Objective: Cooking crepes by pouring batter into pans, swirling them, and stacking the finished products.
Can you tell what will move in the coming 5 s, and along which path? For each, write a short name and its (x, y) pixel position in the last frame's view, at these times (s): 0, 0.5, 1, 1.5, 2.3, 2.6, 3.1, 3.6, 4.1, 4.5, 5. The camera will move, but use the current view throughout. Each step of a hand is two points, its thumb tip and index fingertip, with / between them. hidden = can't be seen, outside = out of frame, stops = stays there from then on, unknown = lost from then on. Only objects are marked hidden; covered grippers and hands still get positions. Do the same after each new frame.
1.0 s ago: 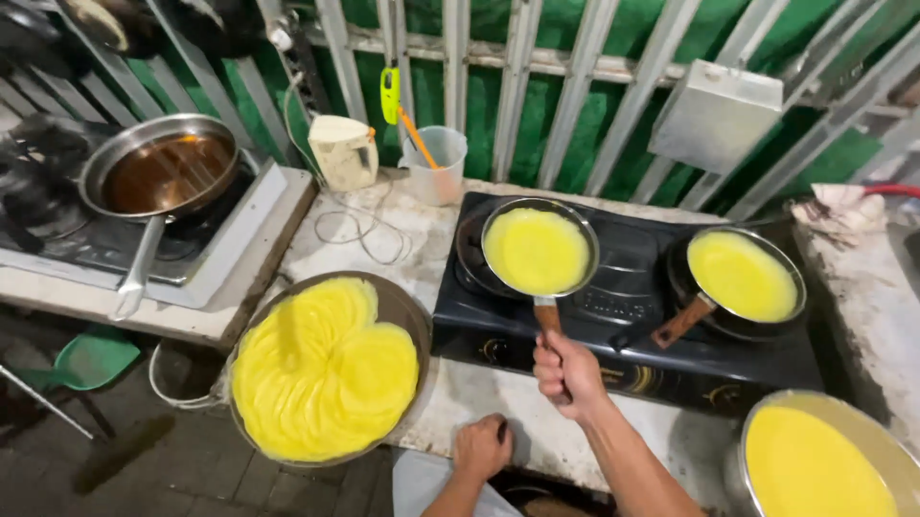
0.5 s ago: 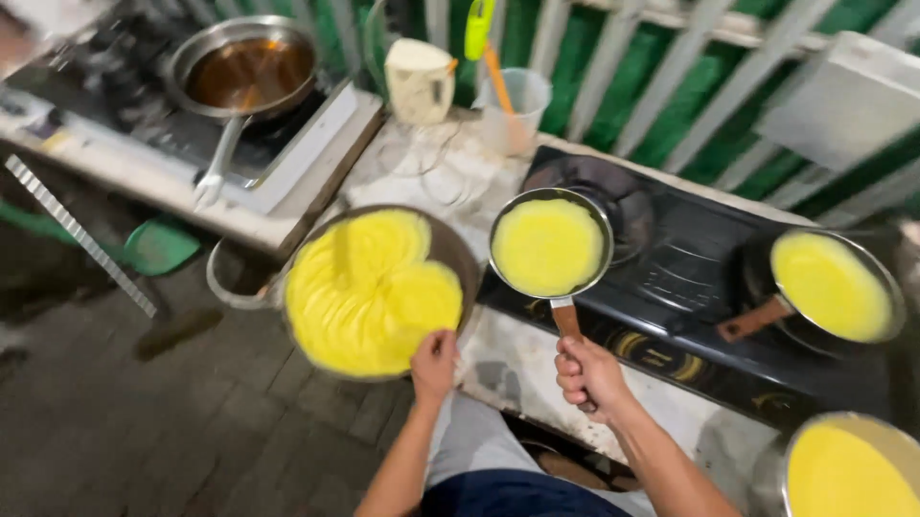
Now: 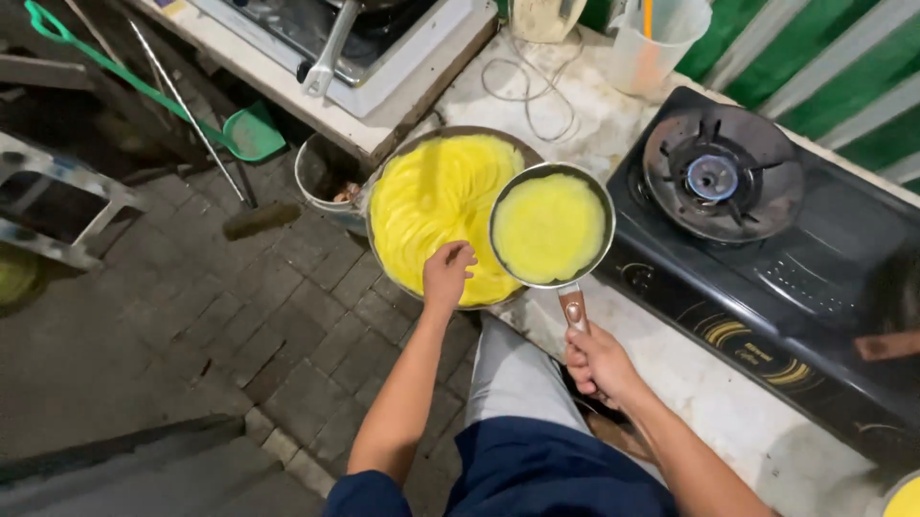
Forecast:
small frying pan with wooden handle: (552, 227) (534, 231) (518, 224) (515, 226) (525, 221) (527, 221) (531, 221) (533, 222) stops
thin yellow crepe: (548, 228) (514, 238) (505, 231) (502, 233) stops
left hand: (471, 248)/(468, 245) (464, 244)/(460, 247) (459, 237)/(453, 235) (457, 235)/(453, 228) (493, 268)/(500, 262) (502, 268)/(500, 270) (491, 295)/(490, 295) (464, 277)/(464, 270) (471, 266)/(471, 267) (459, 272)/(455, 275) (430, 245)/(428, 244)
right hand: (571, 329)/(572, 338) (554, 330)/(555, 339) (550, 323)/(549, 336) (546, 328)/(547, 339) (552, 320)/(555, 331) (555, 319)/(556, 329) (554, 316)/(556, 329) (556, 317)/(557, 330) (558, 317)/(557, 332) (557, 320)/(558, 333) (562, 315)/(563, 326)

